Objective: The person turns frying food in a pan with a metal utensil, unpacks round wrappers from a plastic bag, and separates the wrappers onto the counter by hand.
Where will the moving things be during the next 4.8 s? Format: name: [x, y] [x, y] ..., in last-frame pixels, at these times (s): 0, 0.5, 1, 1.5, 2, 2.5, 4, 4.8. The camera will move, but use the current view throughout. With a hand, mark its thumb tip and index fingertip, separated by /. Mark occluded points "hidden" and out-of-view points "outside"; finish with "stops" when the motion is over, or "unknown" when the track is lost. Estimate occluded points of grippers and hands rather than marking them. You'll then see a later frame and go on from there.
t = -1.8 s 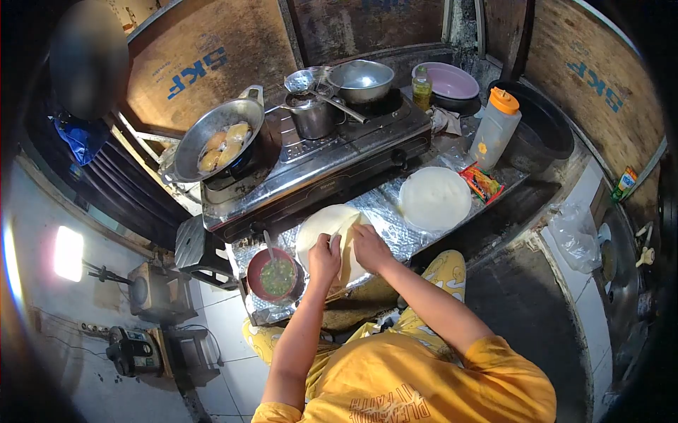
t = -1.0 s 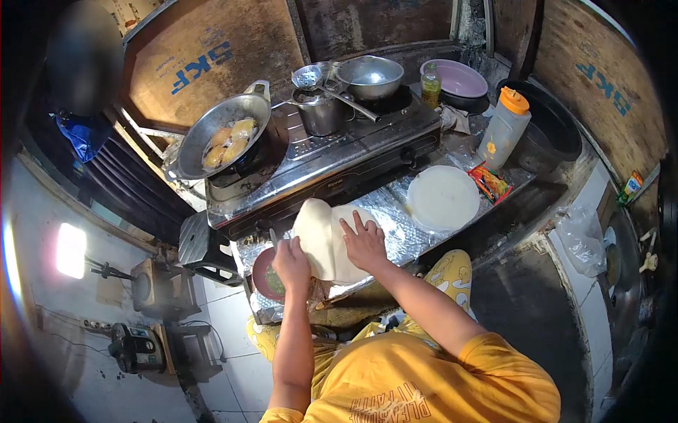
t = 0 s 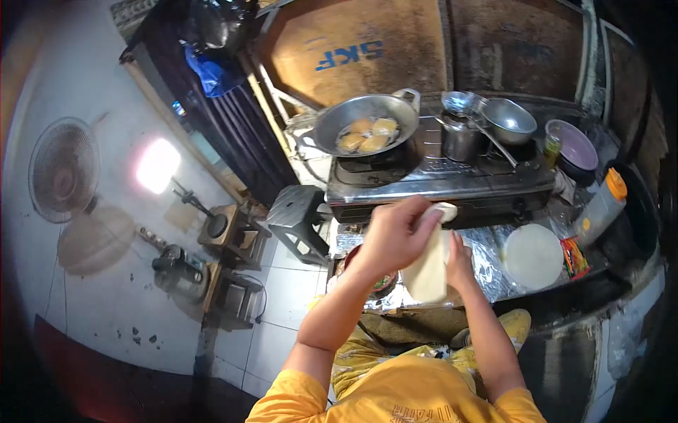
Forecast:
thin round white wrapper: [428, 259] [455, 304] [535, 282] [530, 254] [530, 255] [531, 254] [540, 255] [540, 255]
left hand: [436, 215]/[427, 215] [488, 283]/[482, 276] [507, 281]/[513, 268] [511, 244]/[508, 236] [508, 252]/[505, 237] [509, 265]/[510, 253] [456, 297]/[456, 290] [448, 277]/[445, 279]
right hand: [437, 263]/[451, 232] [482, 295]/[486, 276] [550, 268]/[550, 265] [550, 241]/[551, 244] [551, 245]/[555, 241] [552, 244]/[555, 240] [482, 281]/[481, 277] [452, 277]/[465, 269]

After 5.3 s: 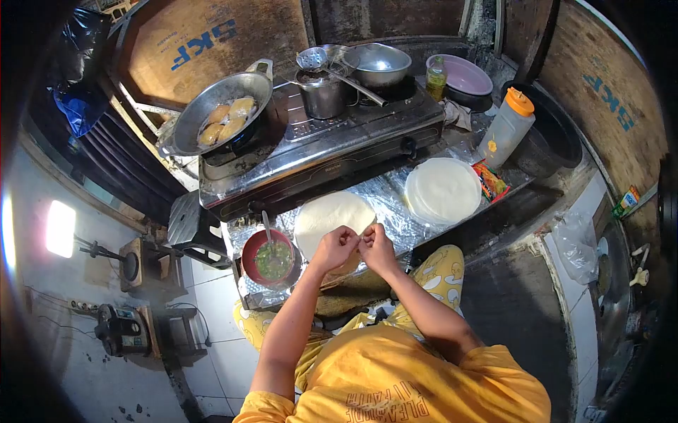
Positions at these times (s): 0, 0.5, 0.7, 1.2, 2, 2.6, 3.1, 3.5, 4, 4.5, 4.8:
thin round white wrapper: [334, 224] [333, 223] [332, 222] [330, 220] [325, 220] [317, 216] [322, 228] [317, 238] [299, 239] [274, 255] [234, 261]
left hand: [356, 238]/[352, 238] [352, 232]/[348, 234] [343, 230]/[340, 233] [352, 222]/[345, 231] [340, 230]/[335, 240] [346, 203]/[334, 212] [315, 232]/[314, 247] [292, 235]/[291, 248] [265, 238]/[265, 249] [235, 239]/[237, 252] [224, 223]/[220, 236]
right hand: [360, 239]/[368, 231] [362, 235]/[369, 223] [365, 237]/[366, 230] [357, 235]/[358, 228] [354, 228]/[351, 214] [352, 219]/[349, 213] [336, 215]/[330, 202] [329, 215]/[331, 198] [333, 211]/[337, 195] stops

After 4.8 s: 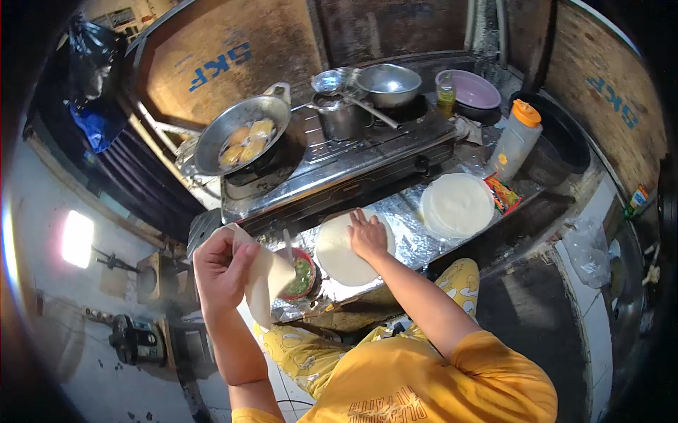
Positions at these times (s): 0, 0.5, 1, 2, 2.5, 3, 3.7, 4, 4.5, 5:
thin round white wrapper: [263, 275] [399, 252] [466, 257] [451, 205] stops
thin round white wrapper: [350, 250] [350, 250] [350, 250] [350, 250] [350, 250] [350, 250] [343, 243] [343, 241] [345, 229] [326, 242]
left hand: [254, 241]/[250, 252] [376, 213]/[395, 217] [445, 259]/[451, 246] [417, 229]/[412, 218] [382, 274]/[379, 263] [389, 262]/[380, 250] [378, 247]/[376, 249] [368, 242]/[366, 245] [328, 232]/[325, 234] [294, 224]/[293, 227]
right hand: [351, 227]/[355, 213] [439, 231]/[416, 232] [495, 226]/[480, 220] [472, 197]/[474, 188] [393, 238]/[394, 232] [386, 237]/[387, 232] [388, 235]/[388, 230] [382, 245]/[379, 242] [354, 251]/[362, 232] [355, 249]/[367, 229]

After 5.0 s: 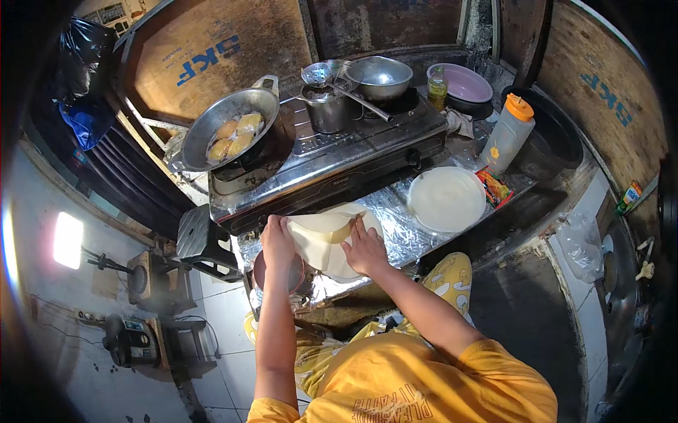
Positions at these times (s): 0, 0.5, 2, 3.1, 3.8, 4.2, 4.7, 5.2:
thin round white wrapper: [316, 237] [301, 237] [403, 229] [447, 197] stops
thin round white wrapper: [345, 257] [345, 257] [345, 257] [345, 257] [345, 257] [345, 257] [345, 236] [343, 235]
left hand: [283, 219]/[282, 222] [260, 218]/[259, 223] [418, 190]/[412, 187] [377, 262]/[373, 256] [377, 259]/[373, 257] [374, 255]/[369, 255] [363, 250]/[363, 254] [354, 246]/[354, 247]
right hand: [345, 243]/[357, 223] [345, 244]/[356, 222] [436, 213]/[433, 204] [446, 222]/[445, 213] [399, 244]/[395, 238] [394, 241]/[391, 235] [369, 249]/[376, 236] [375, 247]/[378, 238]

